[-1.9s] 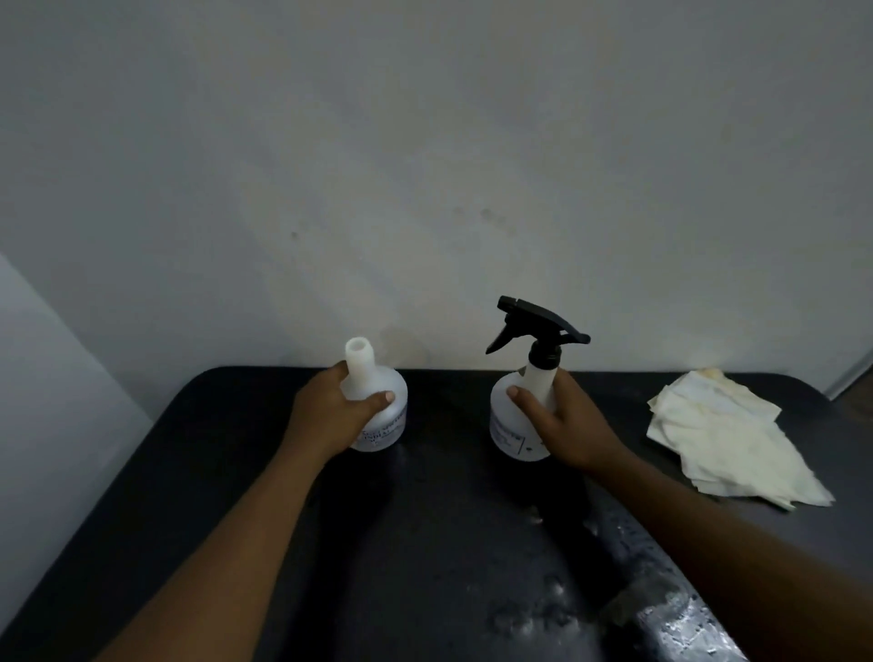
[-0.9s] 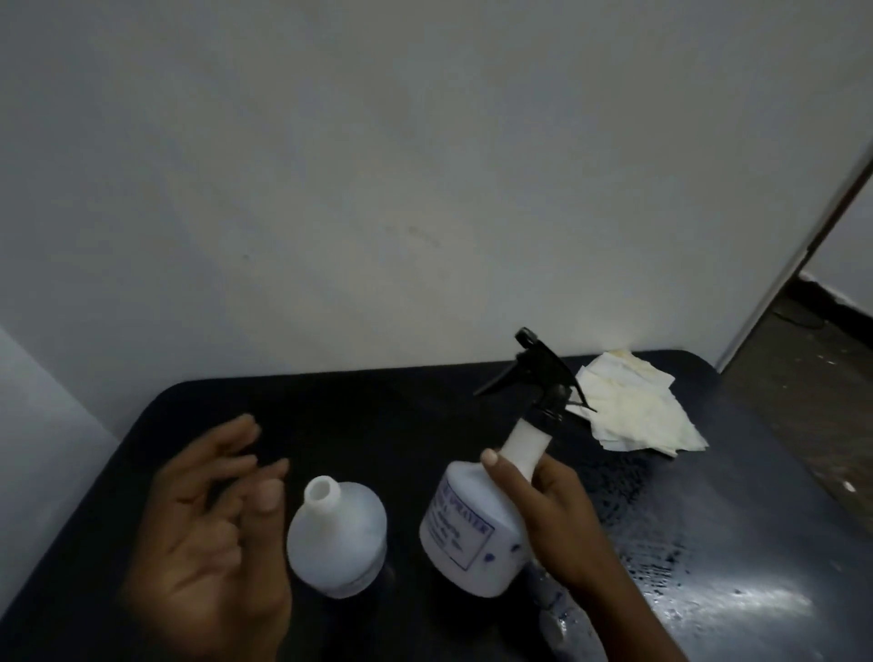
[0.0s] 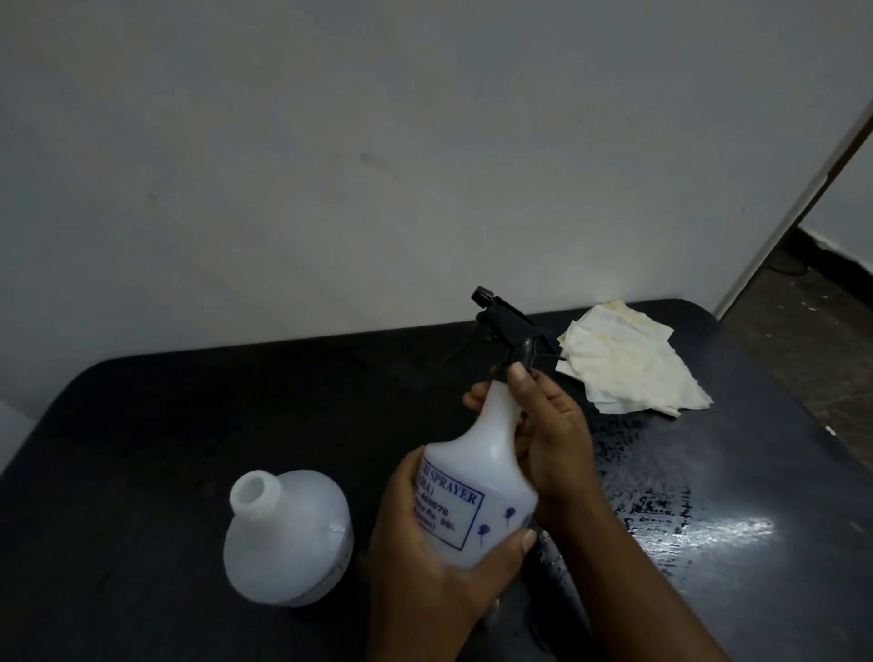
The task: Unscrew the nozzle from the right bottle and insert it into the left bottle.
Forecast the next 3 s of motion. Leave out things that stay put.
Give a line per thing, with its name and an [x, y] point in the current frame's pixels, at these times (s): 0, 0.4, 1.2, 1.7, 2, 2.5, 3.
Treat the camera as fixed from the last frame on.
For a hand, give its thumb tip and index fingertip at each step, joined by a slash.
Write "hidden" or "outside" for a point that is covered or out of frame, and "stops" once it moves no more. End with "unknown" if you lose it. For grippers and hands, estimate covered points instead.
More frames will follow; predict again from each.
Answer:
black trigger spray nozzle: [514, 330] [511, 336] [497, 326] [531, 332] [532, 334] [605, 322] [705, 270]
left hand: [546, 554]/[437, 442] [535, 560]/[437, 443] [519, 548]/[432, 443] [521, 554]/[436, 440] [521, 557]/[439, 443] [524, 563]/[454, 445] [508, 556]/[428, 438]
right hand: [505, 369]/[491, 376] [508, 375]/[485, 385] [521, 363]/[474, 365] [507, 372]/[473, 368] [518, 367]/[468, 373] [581, 331]/[526, 337] [653, 275]/[588, 284]

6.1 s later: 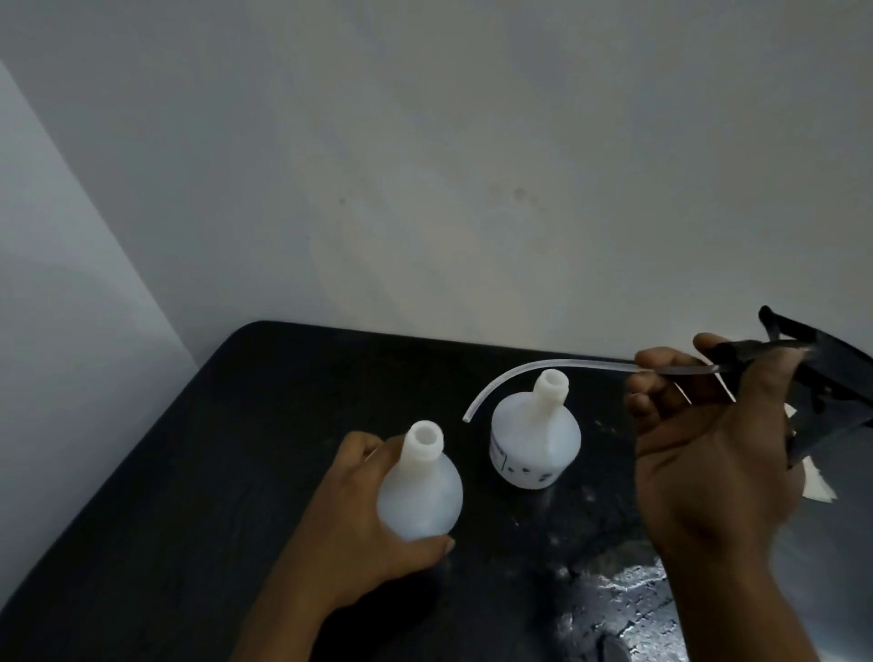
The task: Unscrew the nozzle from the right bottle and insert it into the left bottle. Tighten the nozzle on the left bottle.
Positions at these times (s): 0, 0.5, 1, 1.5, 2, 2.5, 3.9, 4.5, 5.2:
white plastic bottle: [420, 491] [423, 497] [443, 509] [464, 514] [437, 517] [417, 531] [431, 549] stops
black trigger spray nozzle: hidden hidden [618, 362] [515, 392] [423, 413] [419, 449] [436, 451] stops
left hand: [460, 555]/[425, 451] [462, 561]/[440, 438] [486, 578]/[473, 455] [523, 582]/[491, 452] [482, 577]/[453, 445] [439, 588]/[442, 471] [455, 462]/[460, 435] [450, 469]/[456, 440] [451, 472]/[454, 448]

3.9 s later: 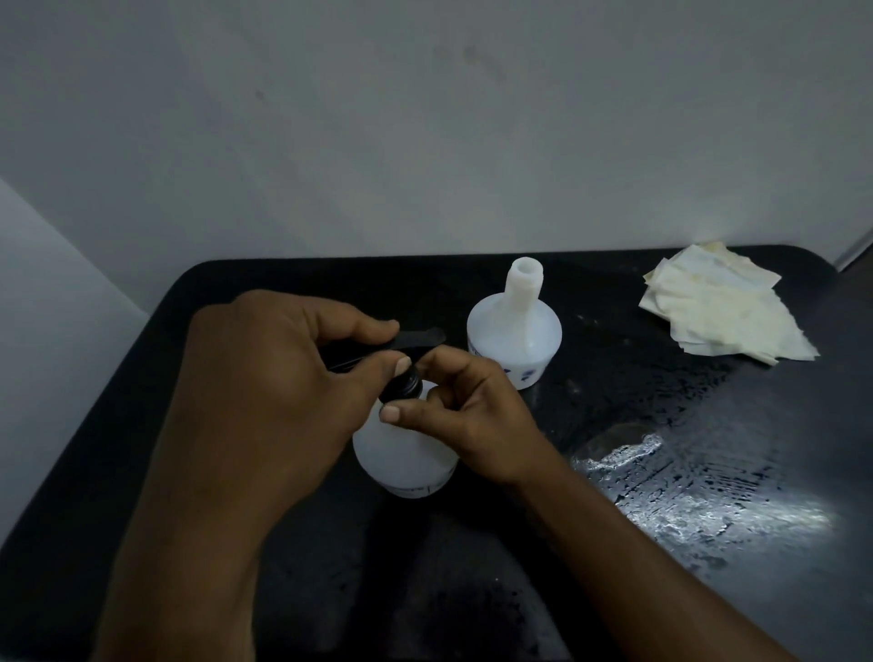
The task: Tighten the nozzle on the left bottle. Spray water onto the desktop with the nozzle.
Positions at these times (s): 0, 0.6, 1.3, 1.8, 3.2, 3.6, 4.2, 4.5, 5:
white plastic bottle: [405, 453] [405, 453] [405, 453] [405, 453] [381, 450] [386, 450] [486, 537] [545, 580] [783, 474]
white plastic bottle with blue label: [514, 332] [514, 332] [514, 332] [514, 332] [500, 287] [504, 246] stops
black trigger spray nozzle: [396, 354] [392, 355] [393, 358] [396, 354] [362, 351] [363, 355] [495, 419] [521, 421] [618, 327]
left hand: [415, 360]/[416, 329] [410, 368]/[411, 334] [411, 370]/[408, 342] [415, 371]/[412, 341] [393, 359]/[383, 326] [403, 363]/[393, 331] [477, 408]/[474, 379] [505, 414]/[503, 382] [119, 282]/[202, 264]
right hand: [381, 399]/[386, 370] [381, 401]/[375, 369] [386, 402]/[378, 366] [387, 392]/[384, 375] [486, 281]/[522, 257] [490, 240]/[518, 217] [445, 467]/[386, 396] [471, 484]/[472, 504] [589, 362]/[584, 359]

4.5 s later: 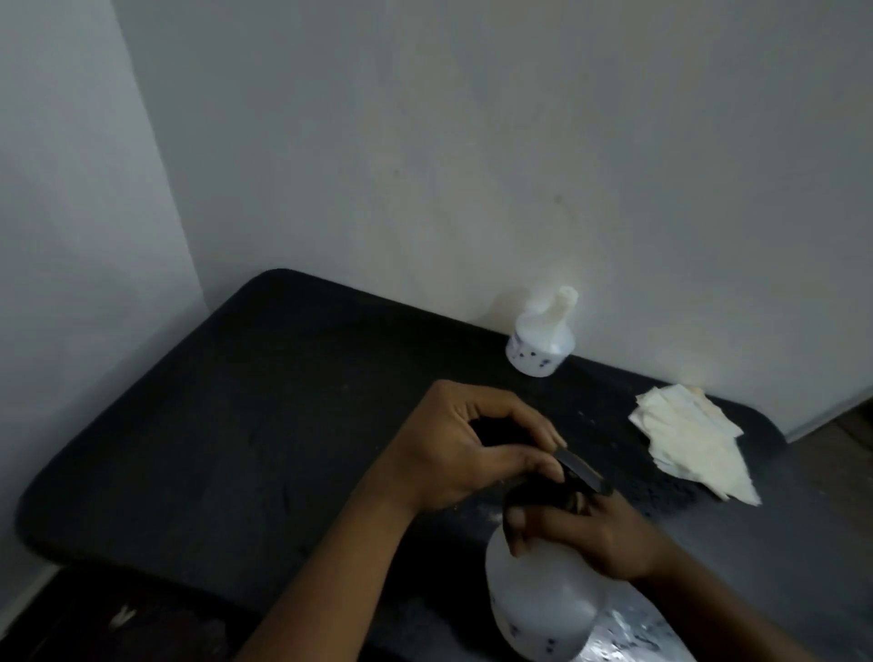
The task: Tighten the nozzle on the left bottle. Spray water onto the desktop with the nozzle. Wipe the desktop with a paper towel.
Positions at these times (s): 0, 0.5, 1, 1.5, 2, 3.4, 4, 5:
white plastic bottle: [546, 594] [722, 580] [644, 542] [551, 535] [799, 608] [387, 355] [367, 347] [307, 323]
black trigger spray nozzle: [562, 467] [621, 428] [548, 405] [418, 423] [637, 475] [374, 227] [347, 213] [279, 178]
white paper towel: [693, 442] [693, 442] [693, 442] [693, 442] [693, 442] [693, 442] [695, 442] [442, 398]
left hand: [554, 459]/[560, 436] [320, 288]/[352, 288] [112, 260]/[199, 244] outside/[78, 264] [15, 287]/[123, 268] [429, 391]/[368, 316] [409, 381]/[344, 310] [349, 349]/[279, 284]
right hand: [510, 505]/[510, 518] [593, 449]/[588, 446] [520, 420]/[526, 435] [388, 454]/[399, 442] [602, 491]/[591, 475] [694, 490]/[711, 479] [684, 451]/[687, 454] [417, 415]/[453, 375]

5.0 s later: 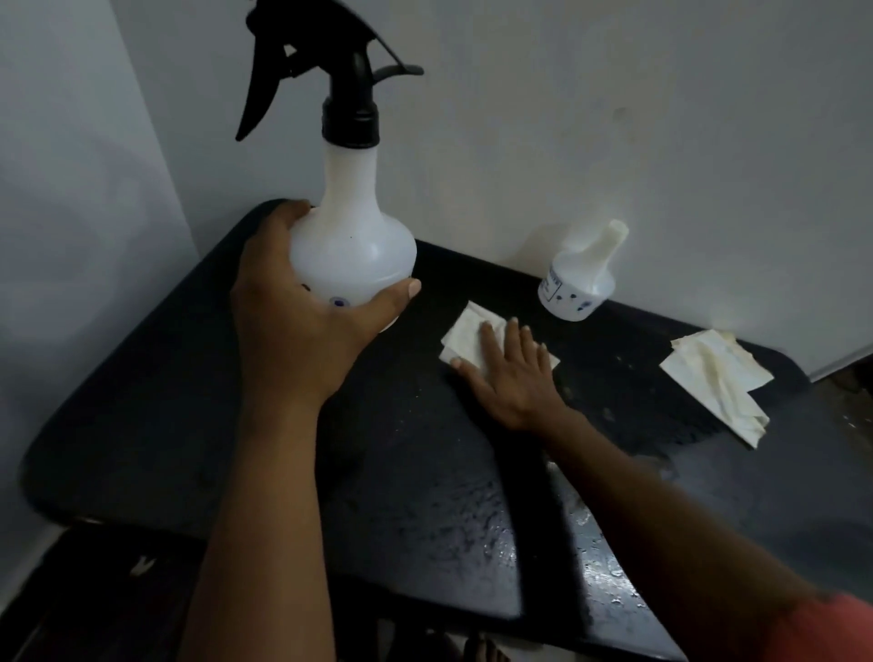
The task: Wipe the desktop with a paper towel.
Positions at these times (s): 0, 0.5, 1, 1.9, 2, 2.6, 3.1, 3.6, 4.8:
white plastic bottle: [352, 252] [309, 244] [305, 234] [320, 238] [326, 235] [342, 236] [384, 243] [377, 255] [389, 257]
black trigger spray nozzle: [327, 48] [265, 42] [266, 18] [328, 38] [322, 32] [324, 26] [382, 44] [376, 40] [393, 52]
white paper towel: [482, 343] [324, 423] [609, 387] [526, 317] [518, 313] [454, 550] [474, 331] [487, 520] [453, 326]
left hand: [415, 282]/[318, 203] [376, 263]/[269, 187] [374, 263]/[264, 179] [389, 270]/[274, 186] [396, 260]/[281, 185] [414, 259]/[297, 184] [448, 272]/[341, 194] [442, 287]/[338, 201] [454, 290]/[354, 202]
right hand: [456, 361]/[486, 319] [282, 502]/[269, 422] [587, 418]/[614, 371] [498, 327]/[528, 305] [468, 323]/[517, 300] [477, 615]/[441, 525] [419, 368]/[464, 319] [495, 538]/[460, 501] [409, 343]/[456, 308]

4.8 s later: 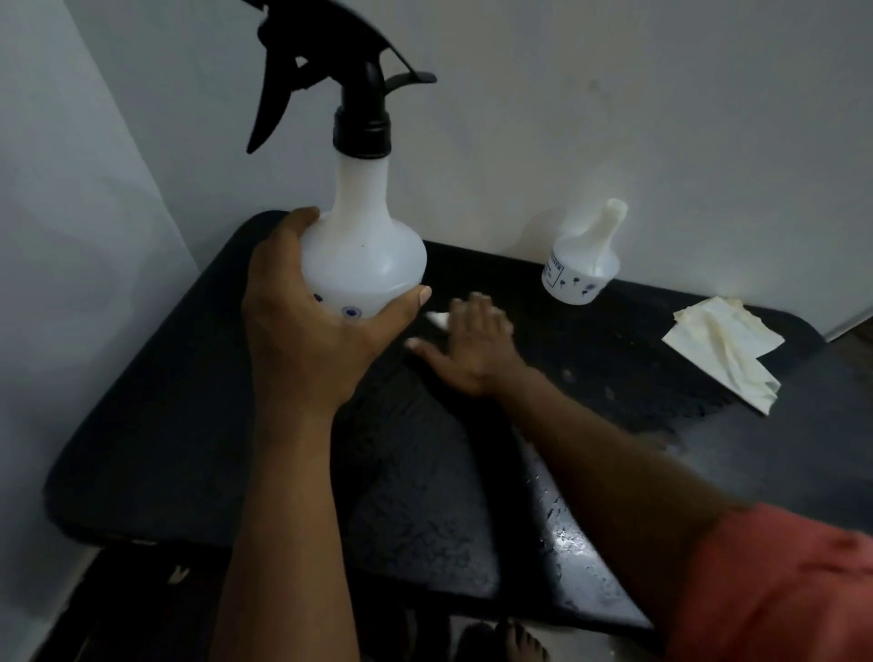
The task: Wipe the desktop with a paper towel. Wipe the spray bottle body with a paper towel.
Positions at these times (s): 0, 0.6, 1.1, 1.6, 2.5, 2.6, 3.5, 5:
white plastic bottle: [362, 261] [353, 270] [518, 337] [555, 372] [530, 362] [525, 367] [580, 390] [609, 387]
black trigger spray nozzle: [338, 59] [291, 58] [530, 174] [588, 204] [602, 238] [596, 241] [672, 272] [679, 218]
white paper towel: [443, 321] [540, 597] [563, 316] [603, 338] [577, 322] [550, 336] [637, 322] [672, 324]
left hand: [427, 287]/[323, 210] [414, 297]/[331, 217] [561, 378]/[523, 298] [604, 403]/[561, 320] [575, 410]/[511, 313] [569, 408]/[508, 315] [627, 458]/[576, 345] [649, 425]/[606, 337]
right hand: [403, 342]/[450, 301] [541, 585]/[502, 532] [572, 336]/[552, 271] [614, 292]/[550, 331] [582, 307]/[547, 327] [552, 327]/[534, 326] [663, 295]/[620, 303] [615, 317]/[586, 301]

